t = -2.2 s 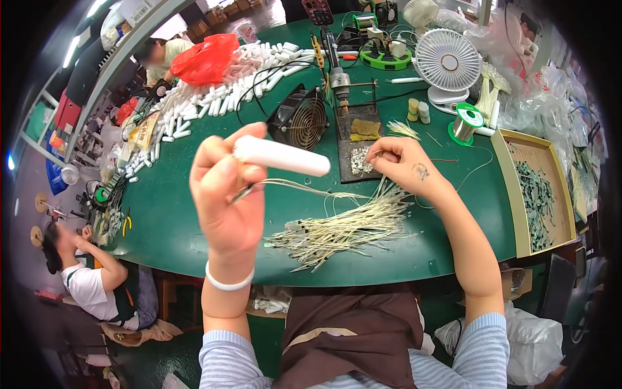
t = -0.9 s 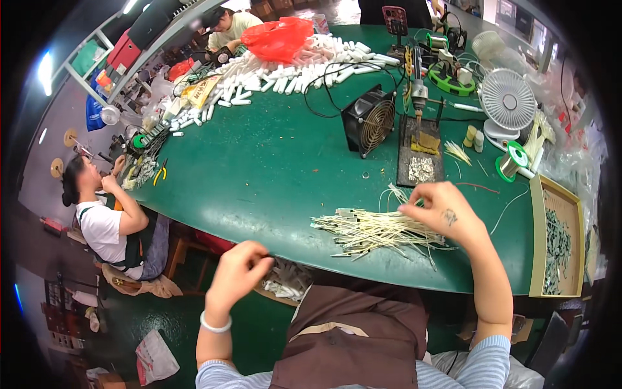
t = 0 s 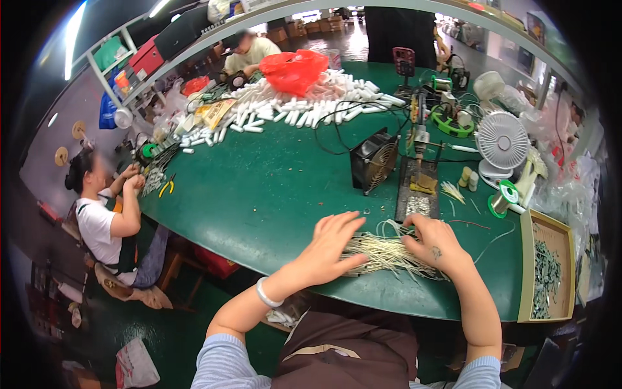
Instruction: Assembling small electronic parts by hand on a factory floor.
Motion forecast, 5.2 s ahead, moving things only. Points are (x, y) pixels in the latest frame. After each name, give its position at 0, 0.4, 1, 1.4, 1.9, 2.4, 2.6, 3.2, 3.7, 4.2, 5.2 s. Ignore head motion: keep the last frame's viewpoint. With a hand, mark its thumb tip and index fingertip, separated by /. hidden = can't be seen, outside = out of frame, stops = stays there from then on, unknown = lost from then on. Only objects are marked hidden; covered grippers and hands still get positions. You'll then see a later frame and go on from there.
white plastic tube: hidden hidden hidden hidden hidden hidden hidden hidden (294, 149) (324, 191) (316, 193)
bunch of white plastic tubes: hidden hidden hidden hidden hidden hidden hidden hidden (288, 138) (324, 170) (316, 158)
strand of solder wire: (489, 244) (488, 242) (489, 245) (486, 243) (484, 241) (463, 222) (466, 223) (476, 227) (485, 230) (488, 232) (481, 225)
left hand: (362, 257)/(363, 220) outside (376, 288)/(381, 247) (292, 267)/(280, 247) (277, 252)/(269, 230) (267, 121)/(262, 115) (283, 100)/(275, 94) (299, 108)/(291, 105) (290, 146)/(286, 143) (328, 179)/(326, 175) (395, 212)/(396, 200)
right hand: (408, 239)/(411, 225) (411, 225)/(413, 211) (420, 223)/(419, 217) (426, 223)/(421, 205) (426, 223)/(423, 214) (478, 229)/(478, 225) (485, 234)/(483, 235) (477, 232)/(475, 232) (467, 224)/(465, 223) (443, 216)/(443, 212) (400, 218)/(399, 199)

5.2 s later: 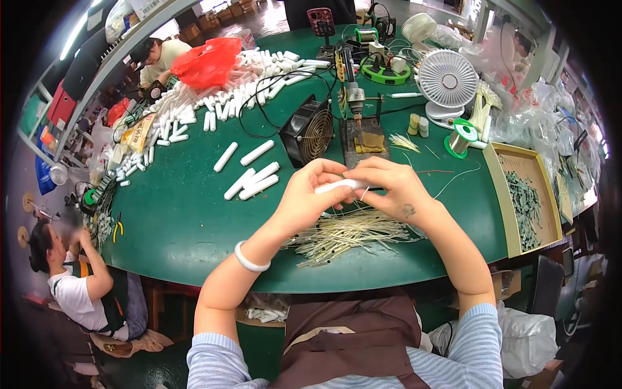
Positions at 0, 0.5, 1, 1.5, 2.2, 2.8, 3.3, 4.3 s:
white plastic tube: (340, 186) (341, 188) (368, 166) (369, 168) (376, 181) (373, 181) (378, 165) (368, 182)
small circuit board with white wires: hidden hidden (350, 199) (358, 201) (354, 189) (355, 193) (356, 191) (345, 172)
strand of solder wire: (452, 180) (441, 189) (453, 188) (456, 186) (456, 186) (452, 186) (461, 184) (457, 185)
left hand: (350, 188)/(347, 174) (336, 189)/(336, 171) (347, 191)/(350, 185) (351, 202)/(351, 196) (345, 193)/(344, 190) (351, 194)/(351, 190) (349, 187)/(349, 188) (354, 159)/(356, 161)
right hand: (358, 192)/(351, 173) (349, 198)/(343, 181) (369, 174)/(367, 161) (371, 174)/(369, 163) (367, 192)/(368, 190) (362, 191)/(365, 189) (376, 172)/(375, 170) (368, 174)/(376, 161)

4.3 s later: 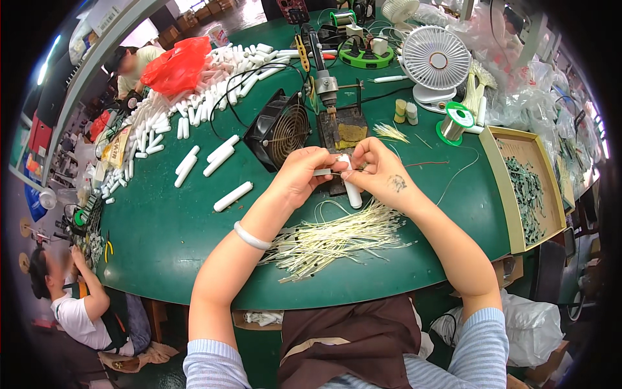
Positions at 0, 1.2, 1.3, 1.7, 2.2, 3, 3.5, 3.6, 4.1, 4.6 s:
right hand: (350, 173)/(357, 157) (356, 149)/(360, 150) (355, 149)/(360, 150) (360, 149)/(362, 150) (347, 170)/(369, 163) (354, 169)/(371, 161) (352, 168)/(370, 161) (352, 168)/(370, 162) (352, 168)/(368, 161) (361, 149)/(367, 149)

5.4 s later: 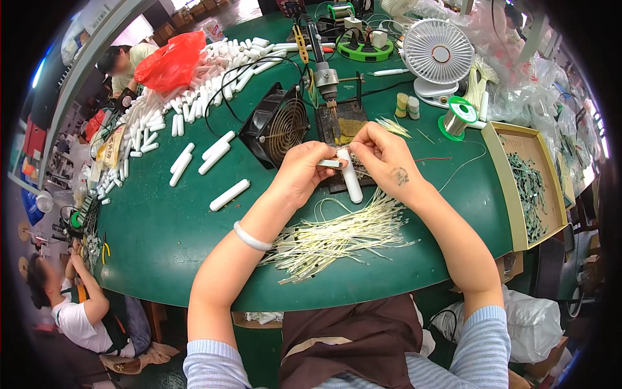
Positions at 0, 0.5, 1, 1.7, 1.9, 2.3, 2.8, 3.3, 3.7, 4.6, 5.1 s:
white plastic tube: (349, 175) (349, 174) (350, 177) (355, 180) (318, 193) (241, 342) hidden hidden hidden hidden hidden
white plastic tube: (229, 194) (229, 194) (229, 194) (229, 194) (229, 194) (229, 194) (236, 191) (325, 180) (326, 185) (333, 170) (337, 176)
small circuit board with white wires: (330, 163) (330, 162) (330, 165) (324, 179) (261, 226) hidden hidden hidden hidden hidden hidden
strand of solder wire: (457, 169) (456, 169) (458, 172) (470, 173) (468, 171) (458, 186) (455, 181) (442, 187) (439, 190) (444, 188) (445, 183)
left hand: (332, 150)/(335, 151) (331, 146)/(335, 149) (330, 150)/(337, 152) (328, 156)/(322, 166) (258, 195)/(251, 194) (229, 341)/(225, 340) (243, 195)/(239, 181) (314, 180)/(311, 157) (308, 180)/(305, 167) (289, 212)/(291, 205) (290, 213)/(285, 210)
right hand: (355, 147)/(361, 148) (355, 145)/(359, 147) (361, 140)/(366, 143) (387, 119)/(388, 123) (391, 111)/(389, 115) (381, 123)/(382, 125) (356, 163)/(359, 159) (327, 199)/(323, 186) (322, 202)/(325, 189) (333, 186)/(336, 174) (332, 193)/(337, 183)

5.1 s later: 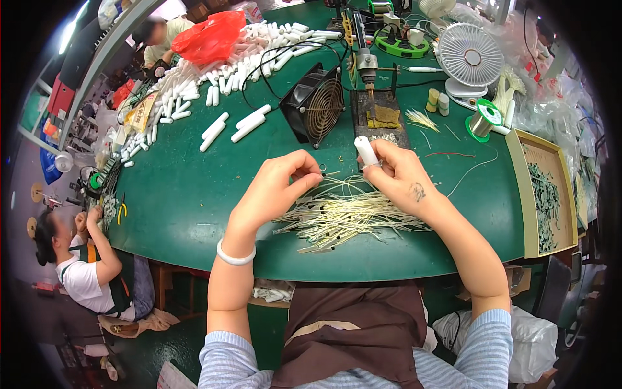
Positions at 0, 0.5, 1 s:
small circuit board with white wires: (330, 179) (336, 183) (350, 177)
left hand: (318, 184)/(314, 180) (339, 189)/(338, 183) (346, 179)/(347, 176)
right hand: (362, 169)/(366, 161) (354, 179)/(358, 177) (365, 170)/(369, 160)

